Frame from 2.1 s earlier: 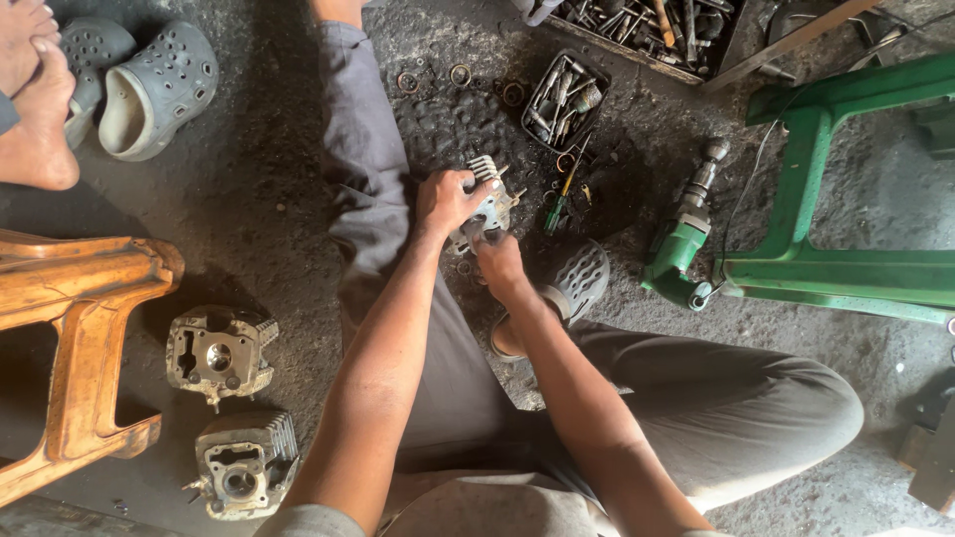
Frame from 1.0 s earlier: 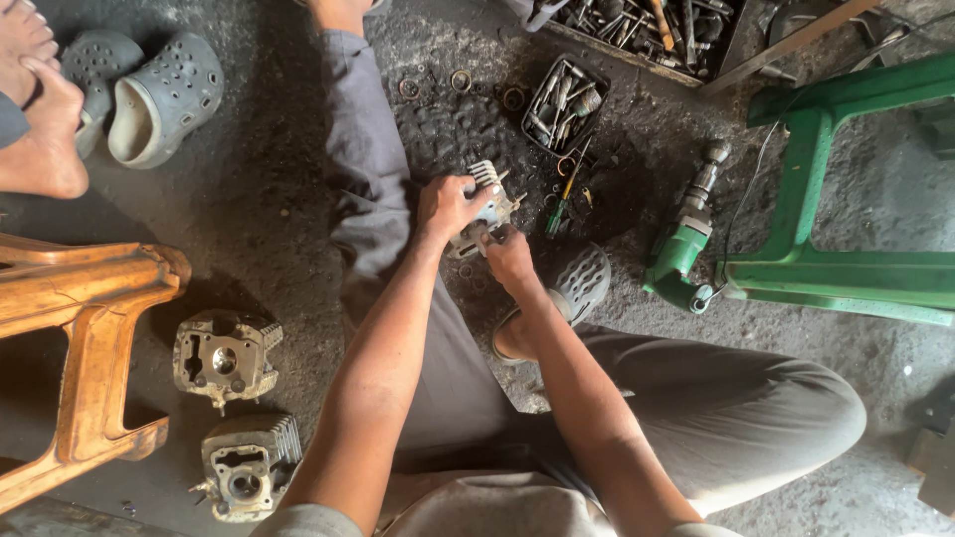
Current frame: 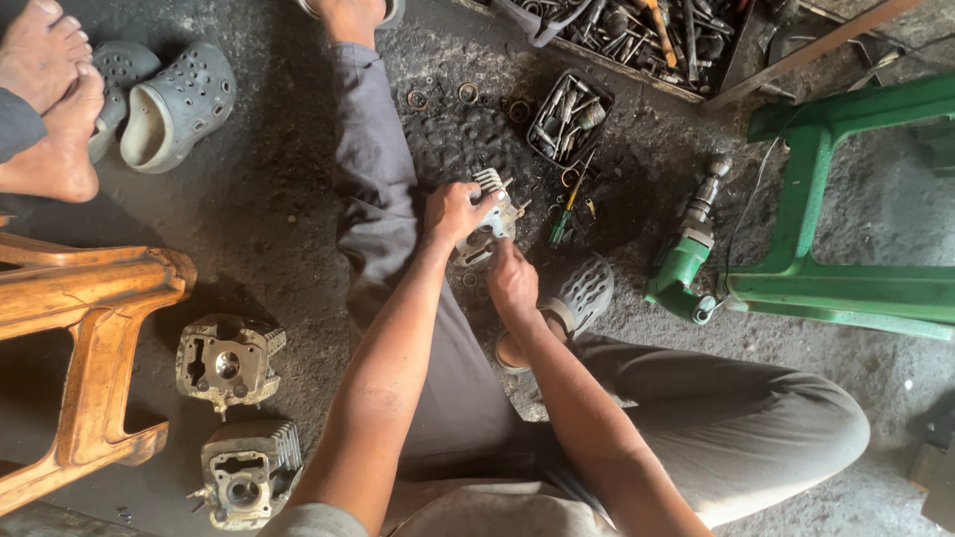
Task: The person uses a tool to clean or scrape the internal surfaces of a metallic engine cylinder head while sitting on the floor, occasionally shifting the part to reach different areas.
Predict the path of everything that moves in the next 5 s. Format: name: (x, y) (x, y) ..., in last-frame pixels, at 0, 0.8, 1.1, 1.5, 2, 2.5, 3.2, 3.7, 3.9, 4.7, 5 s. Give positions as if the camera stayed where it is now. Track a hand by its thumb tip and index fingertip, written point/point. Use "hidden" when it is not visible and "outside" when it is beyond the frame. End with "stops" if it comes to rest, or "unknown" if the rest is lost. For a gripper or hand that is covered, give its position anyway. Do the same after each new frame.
finned metal cylinder head: (486, 216) (486, 227) (496, 220) (511, 211) (513, 216) (493, 220) (483, 217) (493, 219) stops
flat metal scraper: (504, 266) (504, 284) (511, 276) (541, 246) (566, 226) (517, 225) (557, 207) (527, 238) (520, 241) stops
left hand: (500, 197)/(483, 195) (493, 192)/(473, 198) (514, 202)/(466, 177) (498, 198)/(461, 182) (463, 201)/(480, 219) (506, 199)/(488, 172) (489, 192)/(446, 181) (511, 208)/(467, 170) (513, 210)/(467, 168) (510, 199)/(474, 177) (508, 199)/(473, 178)
right hand: (493, 250)/(498, 250) (507, 259)/(494, 272) (518, 259)/(494, 261) (555, 236)/(542, 233) (560, 218)/(564, 208) (508, 225)/(508, 211) (545, 221)/(546, 229) (513, 240)/(522, 238) (511, 245)/(515, 242) (505, 246)/(510, 250) (508, 241)/(515, 251)

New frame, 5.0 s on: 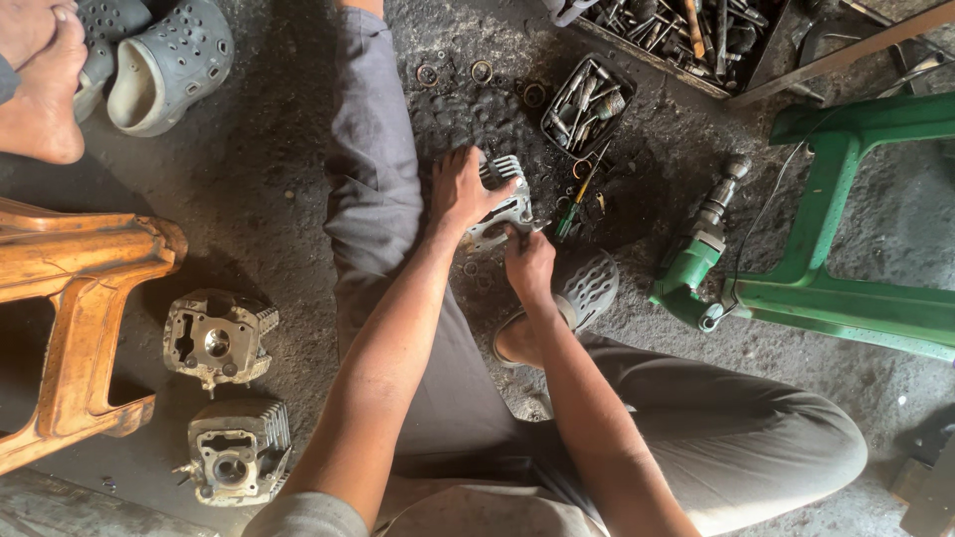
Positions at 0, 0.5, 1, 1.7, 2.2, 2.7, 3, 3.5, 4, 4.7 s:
flat metal scraper: (521, 228) (521, 230) (522, 231) (520, 230) (518, 231) (528, 239) (504, 258) stops
green-handled screwdriver with yellow shaft: (576, 201) (576, 201) (576, 201) (576, 201) (576, 201) (576, 201) (576, 201) (577, 188) (571, 266) (576, 297)
left hand: (514, 183)/(479, 159) (513, 179)/(478, 159) (514, 178)/(479, 159) (513, 176)/(482, 152) (512, 173)/(481, 152) (512, 173)/(483, 153) (513, 174)/(484, 155) (516, 187)/(485, 149) (520, 194)/(489, 165) (522, 195)/(479, 180)
right hand: (510, 227)/(517, 237) (504, 228)/(506, 229) (507, 229)/(509, 234) (500, 230)/(500, 232) (502, 234)/(499, 233) (507, 250)/(508, 251) (540, 239)/(544, 235) (559, 212)/(576, 223) (538, 269)/(541, 265) (524, 296)/(531, 273)

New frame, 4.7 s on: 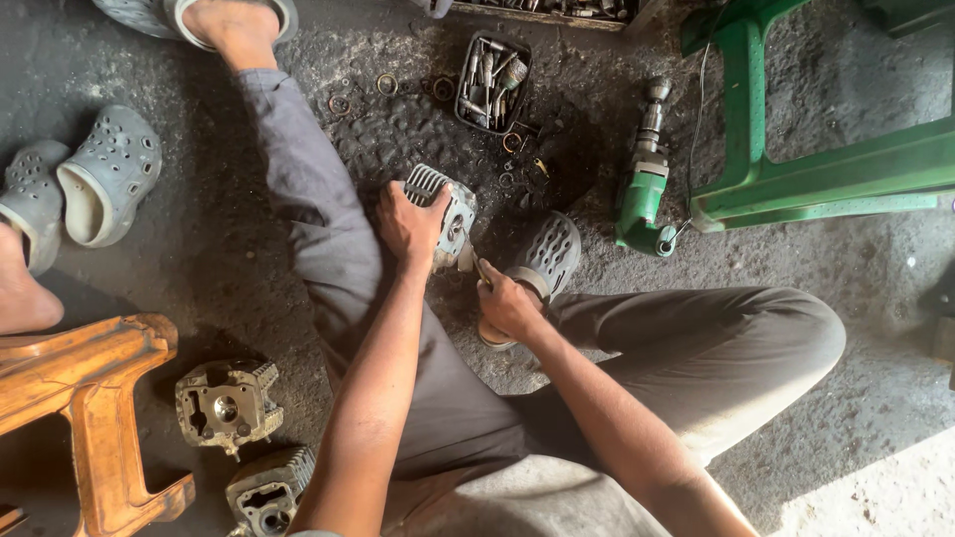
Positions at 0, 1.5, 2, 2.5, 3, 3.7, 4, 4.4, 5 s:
green-handled screwdriver with yellow shaft: (483, 273) (486, 256) (487, 259) (491, 259) (492, 248) (475, 276) (477, 269) (470, 269) (479, 259)
left hand: (448, 189)/(404, 188) (447, 187)/(406, 188) (449, 185)/(406, 185) (445, 183)/(404, 185) (445, 184)/(403, 185) (449, 185)/(410, 169) stops
right hand: (483, 282)/(486, 258) (491, 273)/(483, 258) (493, 272)/(484, 257) (495, 273)/(484, 258) (507, 266)/(494, 242) (472, 267)/(460, 256) (472, 266)/(466, 253) (475, 277)/(462, 260) (485, 262)/(477, 255)

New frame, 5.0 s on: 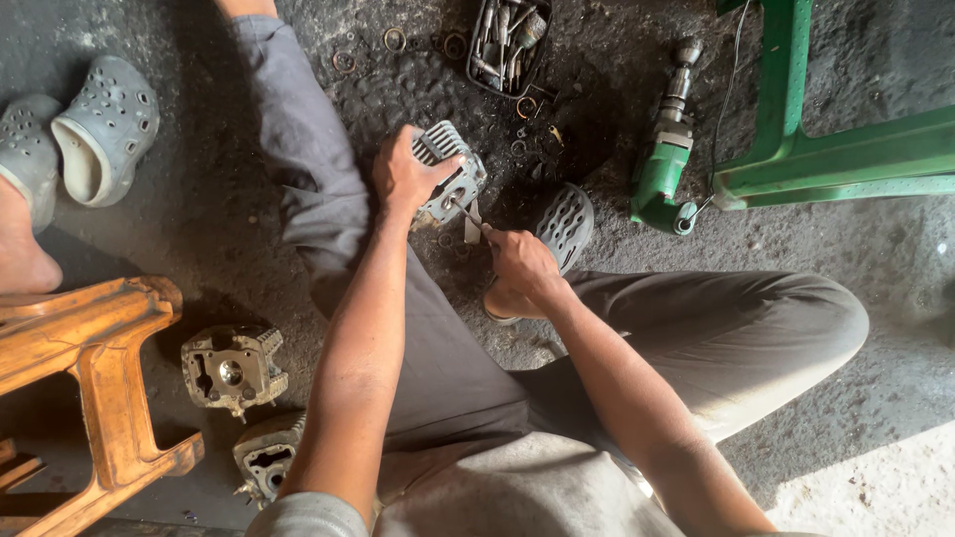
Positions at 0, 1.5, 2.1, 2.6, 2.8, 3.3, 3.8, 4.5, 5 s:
green-handled screwdriver with yellow shaft: (488, 234) (472, 256) (476, 251) (475, 251) (469, 255) (481, 245) (477, 247) (480, 245) (475, 253)
left hand: (462, 162)/(422, 145) (477, 191)/(452, 152) (475, 186)/(453, 148) stops
right hand: (495, 239)/(487, 232) (481, 265)/(468, 251) (493, 267)/(476, 242) (484, 269)/(476, 244) (477, 273)/(469, 251) (496, 272)/(483, 232) (489, 270)/(477, 234) (492, 266)/(488, 241) (478, 255)/(471, 241)

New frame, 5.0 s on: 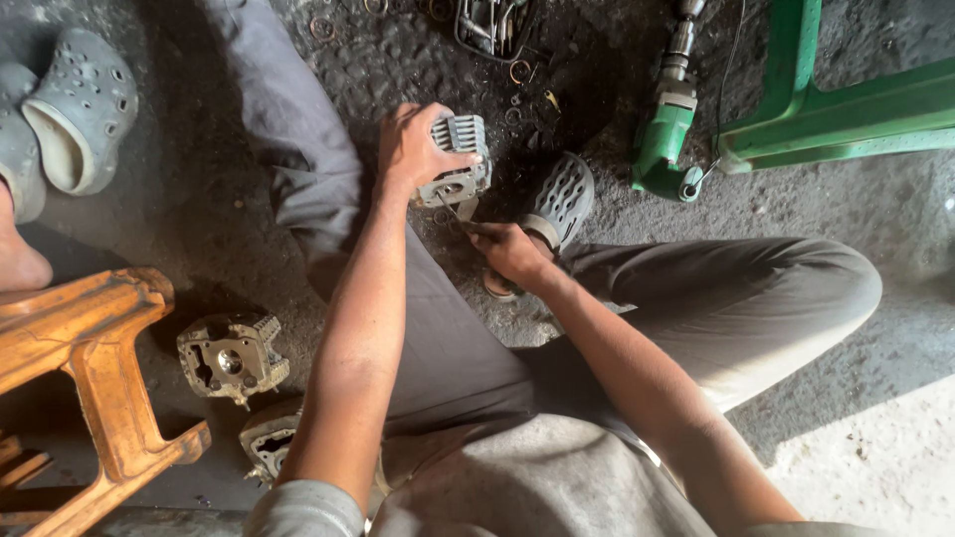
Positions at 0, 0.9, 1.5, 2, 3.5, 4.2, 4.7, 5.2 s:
finned metal cylinder head: (455, 160) (455, 166) (456, 166) (454, 166) (441, 146) (442, 224) (428, 218) (414, 189)
green-handled screwdriver with yellow shaft: (475, 239) (473, 245) (474, 244) (468, 240) (519, 146) (497, 160) (474, 214) (475, 209)
left hand: (475, 166)/(448, 128) (476, 169)/(449, 128) (477, 168)/(450, 128) (477, 168)/(449, 125) (375, 128)/(368, 146) (404, 151)/(387, 162) (395, 182)/(386, 201) (405, 158)/(388, 174)
right hand: (478, 241)/(470, 226) (476, 244)/(470, 239) (469, 242)/(461, 227) (473, 243)/(468, 231) (490, 140)/(487, 144) (475, 167)/(472, 170) (464, 215)/(468, 218) (467, 217)/(466, 217)

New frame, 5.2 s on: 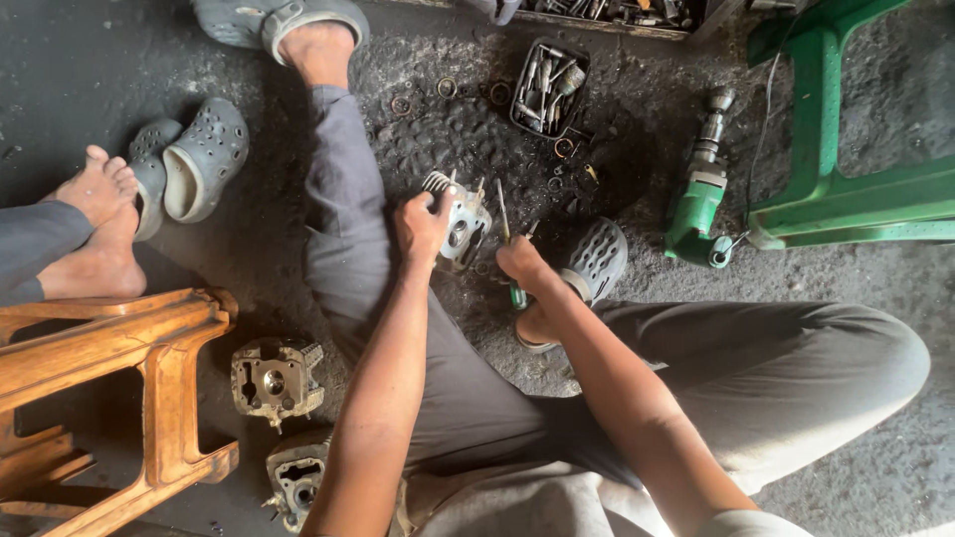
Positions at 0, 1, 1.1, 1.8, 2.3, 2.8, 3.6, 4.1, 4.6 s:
green-handled screwdriver with yellow shaft: (509, 245) (500, 258) (498, 258) (503, 258) (501, 267) (499, 276) (492, 265) (497, 261) (495, 283)
left hand: (450, 193)/(433, 205) (471, 189)/(426, 183) (472, 189)/(424, 181) (470, 192)/(423, 182) (475, 191)/(426, 179) (470, 191)/(431, 185) (472, 190)/(435, 179) (477, 190)/(433, 175) (486, 194)/(449, 175)
right hand: (501, 251)/(500, 251) (499, 266)/(493, 244) (500, 265)/(492, 241) (505, 262)/(496, 241) (496, 265)/(496, 251) (491, 254)/(488, 231) (486, 262)/(482, 240) (498, 264)/(494, 244) (485, 276)/(486, 255)

